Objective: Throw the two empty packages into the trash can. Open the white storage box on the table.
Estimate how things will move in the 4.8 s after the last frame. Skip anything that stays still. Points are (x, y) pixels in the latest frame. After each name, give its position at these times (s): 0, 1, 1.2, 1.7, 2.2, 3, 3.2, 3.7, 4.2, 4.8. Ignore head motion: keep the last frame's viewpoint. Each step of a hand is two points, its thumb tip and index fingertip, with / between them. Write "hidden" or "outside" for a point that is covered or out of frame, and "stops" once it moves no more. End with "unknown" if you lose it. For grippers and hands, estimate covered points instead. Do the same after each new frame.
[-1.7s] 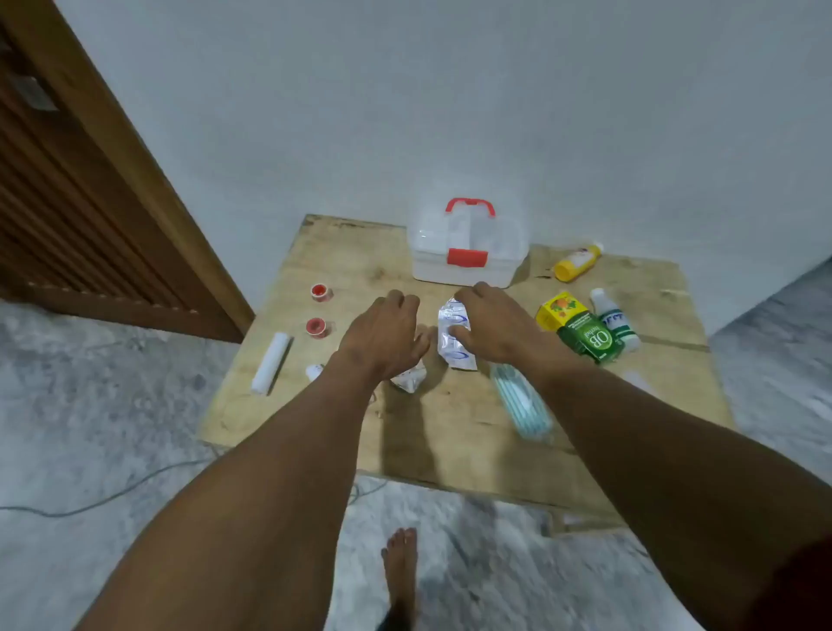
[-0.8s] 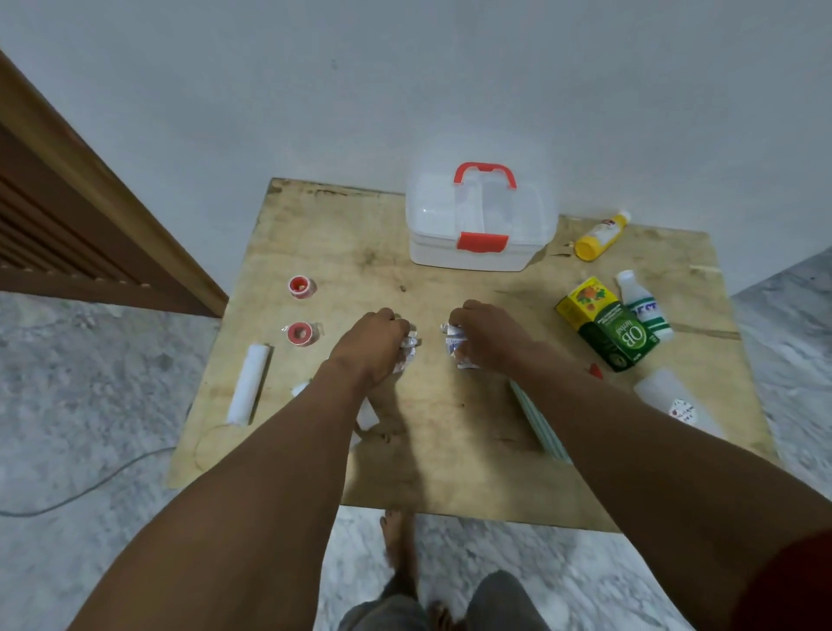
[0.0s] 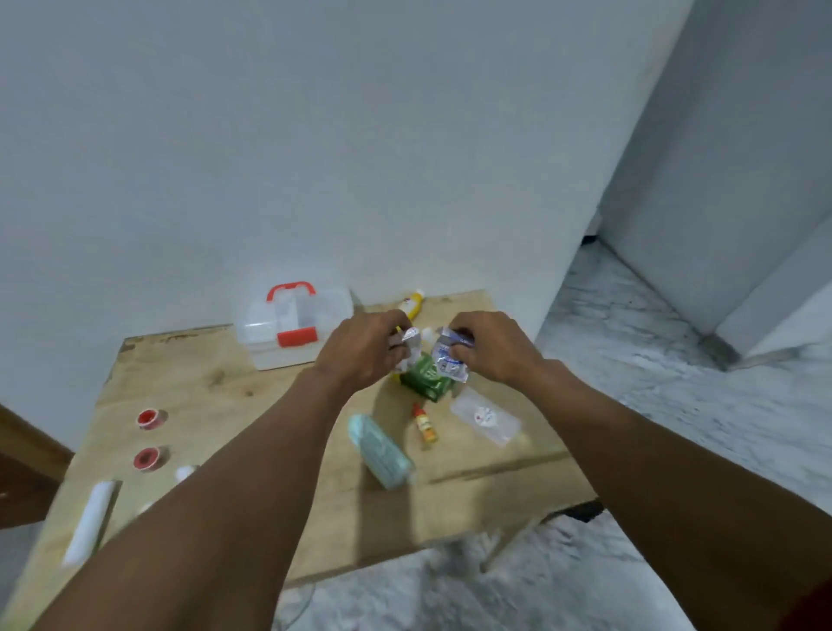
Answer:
crumpled white wrapper: (408, 346) (644, 401) (614, 404) (564, 444) (545, 462) hidden hidden hidden hidden hidden
white and blue empty packet: (450, 355) (700, 397) (658, 391) (591, 434) (564, 459) (599, 465) (599, 465) hidden hidden hidden
left hand: (403, 347)/(406, 330) (654, 395)/(649, 388) (619, 390)/(613, 387) (564, 431)/(558, 427) (552, 455)/(541, 445) (627, 328)/(602, 299) (643, 305)/(613, 272) (644, 507)/(590, 466) (426, 469)/(366, 431) (273, 324)/(245, 291)
right hand: (456, 350)/(455, 343) (696, 394)/(700, 394) (656, 396)/(663, 396) (590, 429)/(595, 430) (567, 455)/(563, 453) (640, 318)/(629, 296) (659, 293)/(644, 262) (664, 454)/(632, 398) (441, 413)/(431, 369) (309, 332)/(318, 320)

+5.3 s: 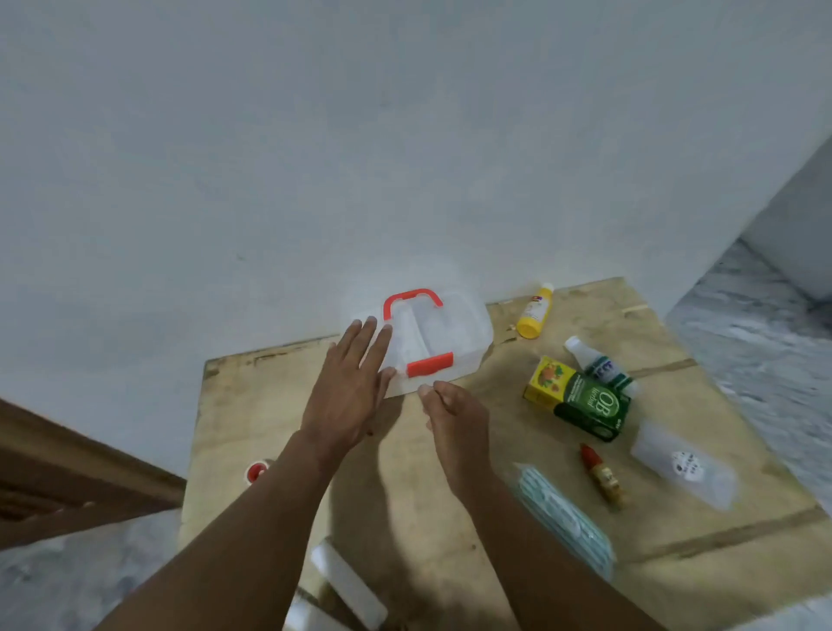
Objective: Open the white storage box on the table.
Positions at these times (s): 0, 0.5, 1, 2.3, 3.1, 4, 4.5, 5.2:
white storage box with red handle and latch: (430, 341) (427, 339) (427, 337) (419, 350) (417, 353) (428, 365) stops
left hand: (393, 366)/(383, 335) (390, 365)/(383, 334) (387, 364)/(382, 334) (396, 383)/(350, 337) (405, 387)/(358, 343) (422, 406)/(377, 336) (426, 414)/(376, 338) (425, 414)/(372, 342)
right hand: (422, 385)/(429, 414) (421, 364)/(423, 371) (420, 369)/(425, 382) (434, 365)/(439, 345) (430, 307)/(443, 305) (417, 214)/(428, 208) (424, 232)/(429, 224) (472, 319)/(477, 282)

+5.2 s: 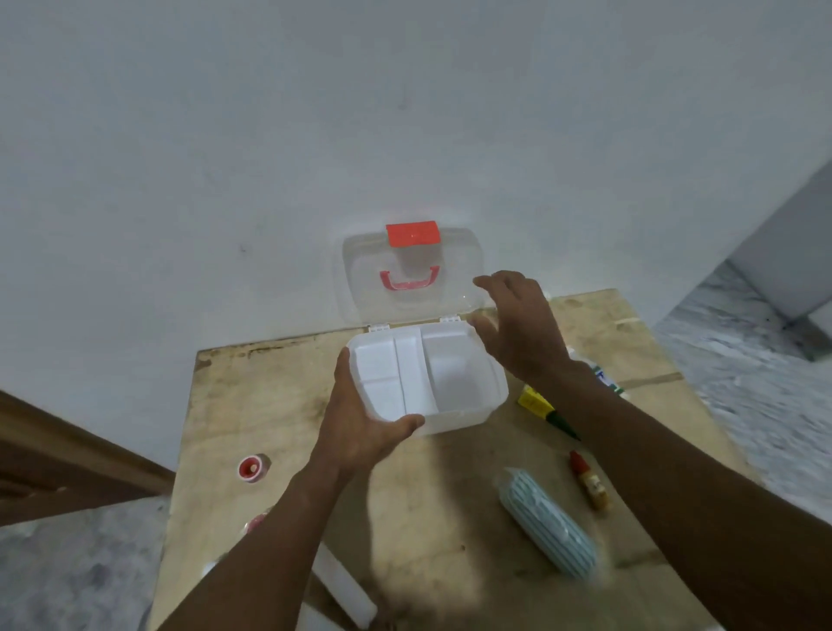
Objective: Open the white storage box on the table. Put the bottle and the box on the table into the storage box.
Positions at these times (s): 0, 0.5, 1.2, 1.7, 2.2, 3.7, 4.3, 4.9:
green and yellow medicine carton: (546, 411) (546, 411) (546, 411) (563, 407) (557, 346) (434, 369) (433, 369) (430, 363)
left hand: (424, 418)/(375, 344) (421, 422)/(373, 352) (421, 417)/(352, 354) (430, 422)/(367, 356) (424, 424)/(375, 362) (423, 417)/(369, 349) (429, 416)/(373, 356) (422, 419)/(353, 357)
right hand: (474, 325)/(481, 289) (500, 443)/(516, 409) (574, 438)/(596, 398) (585, 441)/(611, 404) (595, 386)/(594, 335) (413, 390)/(416, 361) (448, 377)/(441, 341) (521, 486)/(534, 456)

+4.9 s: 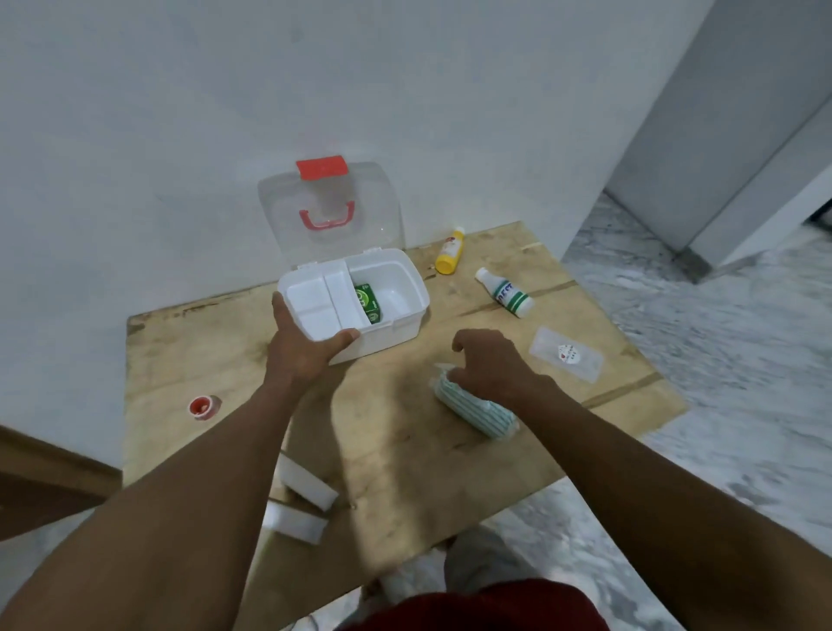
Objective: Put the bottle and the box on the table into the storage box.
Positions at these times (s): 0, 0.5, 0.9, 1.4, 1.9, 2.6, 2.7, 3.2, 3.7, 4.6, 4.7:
teal striped pack of masks: (474, 406) (462, 394) (431, 296) (388, 287) (380, 309) (379, 314) stops
clear flat plastic case with sticker: (567, 354) (567, 354) (567, 354) (567, 354) (567, 354) (567, 354) (567, 354) (567, 354) (567, 354) (553, 347) (548, 341)
left hand: (356, 330)/(286, 288) (354, 329)/(282, 290) (356, 331)/(289, 291) (359, 327)/(297, 285) (359, 321)/(301, 279) (356, 327)/(292, 281) (356, 327)/(292, 281) (358, 325)/(300, 284) (353, 329)/(291, 285) (366, 326)/(310, 287) (367, 326)/(304, 287)
right hand: (448, 371)/(456, 349) (479, 416)/(485, 388) (454, 313)/(451, 287) (417, 253)/(399, 253) (390, 296)/(376, 285) (368, 322)/(372, 315) (368, 323)/(372, 315) (384, 293)/(380, 295) (474, 317)/(470, 305) (564, 369)/(572, 341) (558, 364)/(565, 334)

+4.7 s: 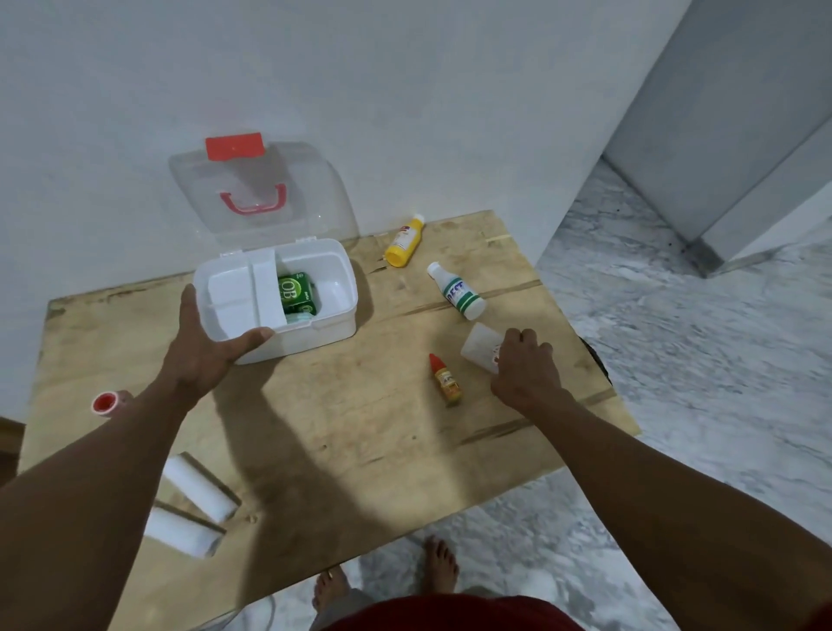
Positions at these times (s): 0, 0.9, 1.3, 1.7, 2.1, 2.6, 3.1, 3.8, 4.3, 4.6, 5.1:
clear flat plastic case with sticker: (489, 350) (302, 273) (296, 275) (291, 278) stops
white bottle with green label: (458, 291) (458, 291) (458, 291) (458, 291) (458, 291) (458, 291) (458, 291) (434, 273) (444, 284) (399, 251) (308, 240)
right hand: (498, 376)/(511, 343) (337, 271)/(336, 252) (323, 277)/(321, 258) (282, 295)/(294, 266) (283, 294)/(290, 264) (300, 286)/(303, 262) (381, 277)/(391, 257) (437, 273)/(425, 261) (428, 270)/(423, 251) (391, 231)/(398, 215) (307, 228)/(309, 212)

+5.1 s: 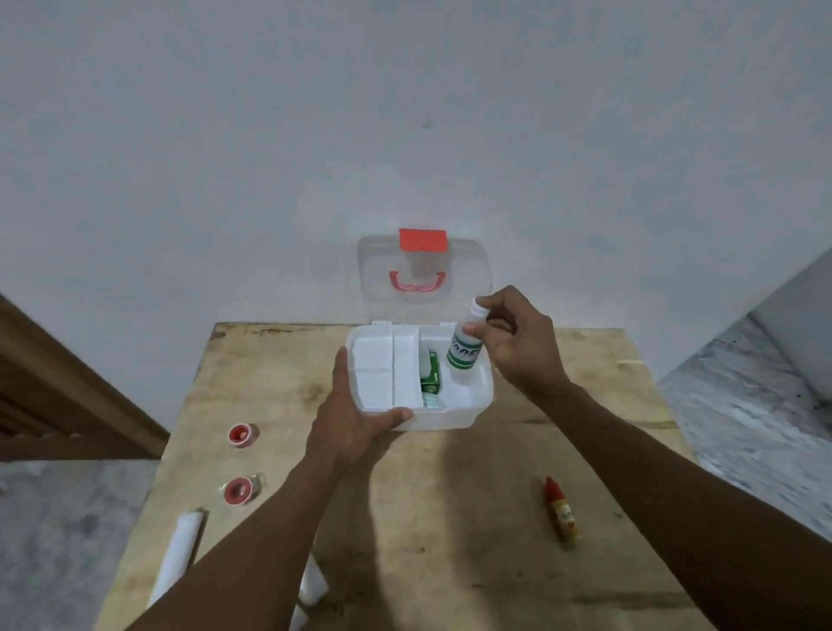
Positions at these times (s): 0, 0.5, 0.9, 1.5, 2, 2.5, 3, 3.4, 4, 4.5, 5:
white bottle with green label: (467, 337) (458, 351) stops
yellow bottle with white cap: (536, 341) (536, 341) (536, 341) (536, 341) (532, 347) (525, 353) (538, 329) (507, 331) (470, 359) (468, 368) (466, 370)
left hand: (411, 412)/(358, 343) (415, 408)/(365, 343) (414, 406)/(369, 345) (416, 405)/(370, 347) (417, 405)/(369, 344) (417, 404)/(377, 346) (416, 410)/(367, 346) (415, 407)/(358, 345) stops
right hand: (471, 327)/(480, 315) (462, 343)/(470, 332) (455, 345)/(464, 337) (480, 337)/(488, 321) (541, 323)/(563, 324) (533, 330)/(559, 323) (535, 321)/(557, 289) (503, 336)/(528, 295) (463, 369)/(483, 328) (464, 382)/(481, 347) (466, 379)/(473, 348)

